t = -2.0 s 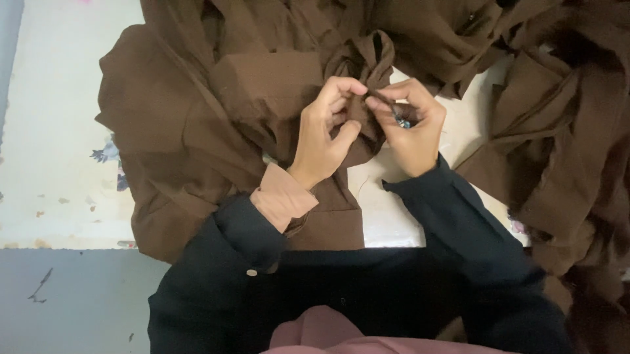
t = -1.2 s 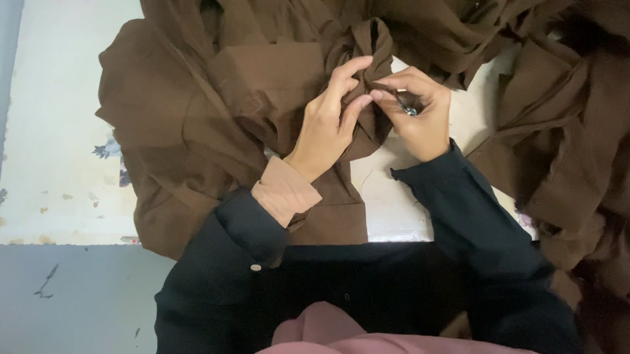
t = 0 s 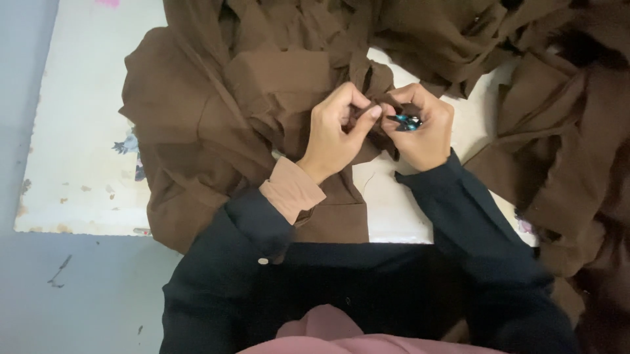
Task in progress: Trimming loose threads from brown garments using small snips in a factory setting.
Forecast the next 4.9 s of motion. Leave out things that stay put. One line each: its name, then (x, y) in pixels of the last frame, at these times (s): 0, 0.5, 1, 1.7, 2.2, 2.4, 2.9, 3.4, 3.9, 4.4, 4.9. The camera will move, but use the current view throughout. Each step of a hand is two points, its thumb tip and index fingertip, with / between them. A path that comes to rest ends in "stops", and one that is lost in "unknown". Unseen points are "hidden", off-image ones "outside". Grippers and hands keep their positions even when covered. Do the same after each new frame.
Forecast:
brown shirt: (256, 108) (269, 116) (232, 147) (211, 191) (227, 181) (221, 184) (230, 171) (243, 177) (249, 174) (250, 176) (248, 183)
teal and black thread snips: (406, 121) (417, 121) (391, 144) (328, 269) (420, 252) (364, 248) (394, 187) (443, 240) (367, 274) (368, 275) (386, 268)
left hand: (380, 108)/(368, 110) (278, 80)/(267, 84) (224, 217)/(234, 227) (261, 290)/(263, 317) (289, 273)/(285, 294) (289, 276)/(277, 302) (308, 289)/(287, 220) (312, 281)/(314, 281) (292, 290)/(311, 292) (313, 299)/(317, 307) (309, 317)/(318, 318)
right hand: (384, 103)/(390, 108) (385, 111)/(382, 94) (355, 131)/(360, 116) (293, 269)/(295, 263) (384, 239)/(389, 266) (343, 277)/(324, 202) (337, 192)/(352, 200) (411, 212)/(398, 232) (359, 285)/(361, 259) (358, 285)/(360, 261) (387, 298)/(372, 244)

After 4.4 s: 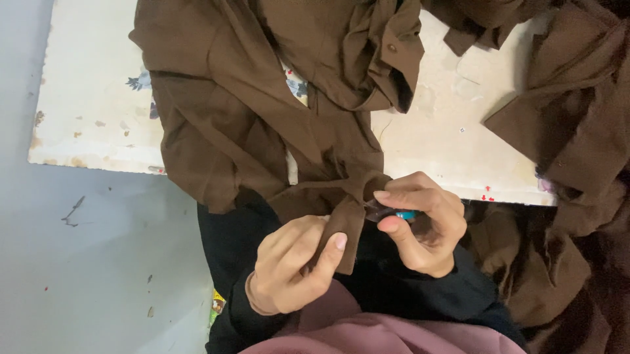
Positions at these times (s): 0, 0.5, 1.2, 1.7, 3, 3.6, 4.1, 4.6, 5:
brown shirt: (276, 103) (275, 105) (274, 109) (279, 111) (281, 105) (269, 78) (271, 68) (263, 66) (267, 59)
teal and black thread snips: (392, 212) (414, 200) (446, 191) (392, 198) (447, 176) (379, 183) (423, 161) (417, 162) (352, 221)
left hand: (333, 234)/(339, 238) (331, 248)/(342, 245) (305, 205)/(328, 180) (328, 215)/(316, 186) (349, 204)/(352, 214) (283, 143)/(304, 127) (215, 146)/(127, 140) (344, 177)/(343, 172) (330, 186)/(328, 174)
right hand: (382, 219)/(383, 200) (415, 226)/(398, 180) (415, 166)/(410, 153) (374, 197)/(382, 175) (400, 150)/(420, 185) (353, 179)/(368, 147) (388, 155)/(384, 159) (380, 141)/(377, 145) (318, 197)/(306, 198)

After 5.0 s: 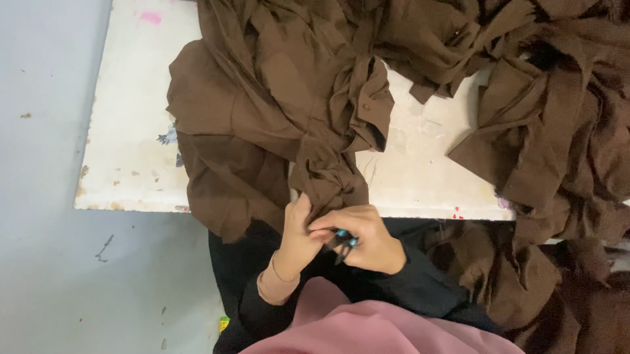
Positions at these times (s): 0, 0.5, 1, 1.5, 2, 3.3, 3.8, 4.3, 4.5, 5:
brown shirt: (276, 128) (287, 115) (262, 142) (261, 149) (268, 153) (268, 150) (270, 148) (275, 148) (273, 147) (274, 131)
teal and black thread snips: (345, 243) (377, 231) (398, 210) (383, 215) (416, 199) (397, 265) (424, 241) (367, 234) (366, 236) (393, 204)
left hand: (327, 217)/(325, 207) (336, 223)/(337, 226) (343, 233)/(339, 219) (328, 226)/(325, 221) (335, 225)/(337, 239) (362, 247)/(353, 220) (340, 233)/(338, 259) (343, 239)/(340, 260) (340, 243)/(337, 258) (304, 188)/(268, 155)
right hand: (319, 226)/(310, 228) (344, 239)/(338, 235) (369, 202)/(366, 204) (350, 213)/(352, 212) (378, 193)/(381, 208) (372, 234)/(363, 231) (431, 278)/(394, 240) (379, 241)/(371, 221) (378, 239)/(368, 223) (373, 192)/(365, 200)

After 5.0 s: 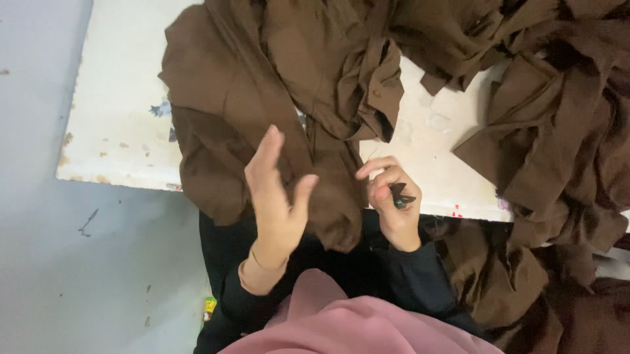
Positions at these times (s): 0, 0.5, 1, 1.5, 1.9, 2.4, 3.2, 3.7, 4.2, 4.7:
brown shirt: (281, 108) (280, 105) (271, 93) (271, 102) (263, 139) (274, 140) (268, 144) (274, 140) (279, 136) (282, 132)
teal and black thread snips: (400, 197) (380, 204) (374, 214) (368, 195) (414, 213) (428, 213) (383, 254) (375, 245) (374, 232) (379, 274)
left hand: (308, 173)/(272, 134) (303, 210)/(322, 206) (311, 207)/(293, 171) (297, 236)/(297, 167) (279, 215)/(270, 170) (286, 217)/(285, 229) (341, 239)/(338, 208) (345, 215)/(329, 210) (320, 202)/(320, 203) (313, 201)/(310, 195)
right hand: (380, 183)/(369, 191) (360, 195)/(350, 184) (348, 212)/(344, 206) (350, 204)/(329, 187) (383, 224)/(396, 211) (394, 162)/(404, 151) (353, 241)/(349, 240) (344, 235)/(351, 208) (338, 225)/(354, 223) (345, 266)/(343, 261)

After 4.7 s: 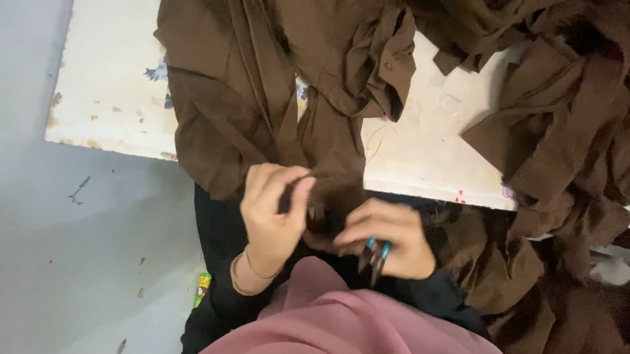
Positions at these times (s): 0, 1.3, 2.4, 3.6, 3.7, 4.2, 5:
brown shirt: (281, 98) (291, 76) (280, 74) (318, 86) (314, 83) (298, 132) (281, 139)
teal and black thread snips: (375, 256) (379, 216) (353, 221) (459, 97) (462, 94) (471, 130) (381, 181)
left hand: (310, 177)/(308, 171) (345, 193)/(342, 188) (300, 210)/(309, 215) (438, 10)/outside (421, 21)/outside (316, 202)/(306, 202) (343, 205)/(348, 189)
right hand: (340, 245)/(339, 240) (357, 194)/(355, 194) (322, 225)/(323, 227) (463, 99)/(452, 75) (466, 73)/(459, 65) (471, 98)/(458, 93) (349, 173)/(349, 136)

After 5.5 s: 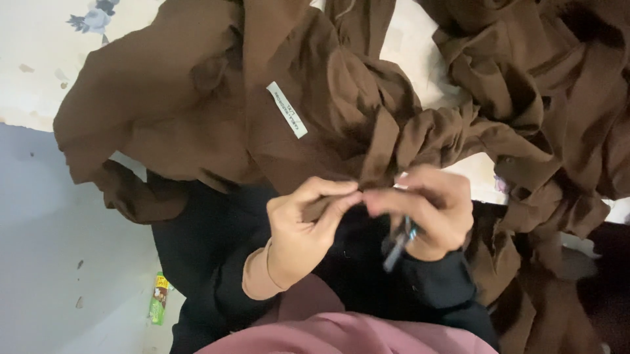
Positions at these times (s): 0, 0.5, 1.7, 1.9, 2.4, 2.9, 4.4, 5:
brown shirt: (271, 113) (281, 110) (278, 108) (280, 111) (311, 121) (335, 128) (311, 127) (313, 127)
teal and black thread snips: (402, 239) (405, 207) (410, 211) (431, 229) outside outside (402, 183) (426, 206)
left hand: (358, 193)/(356, 190) (350, 195)/(360, 189) (351, 198)/(359, 196) (359, 200)/(364, 200) (302, 145)/(300, 177) (354, 160)/(328, 187) (326, 196)/(316, 216) (351, 207)/(347, 218)
right hand: (376, 194)/(366, 192) (384, 219)/(401, 176) (414, 217)/(414, 199) (393, 211)/(394, 206) outside/(599, 95) outside/(628, 69) (384, 192)/(389, 174) (387, 192)/(375, 191)

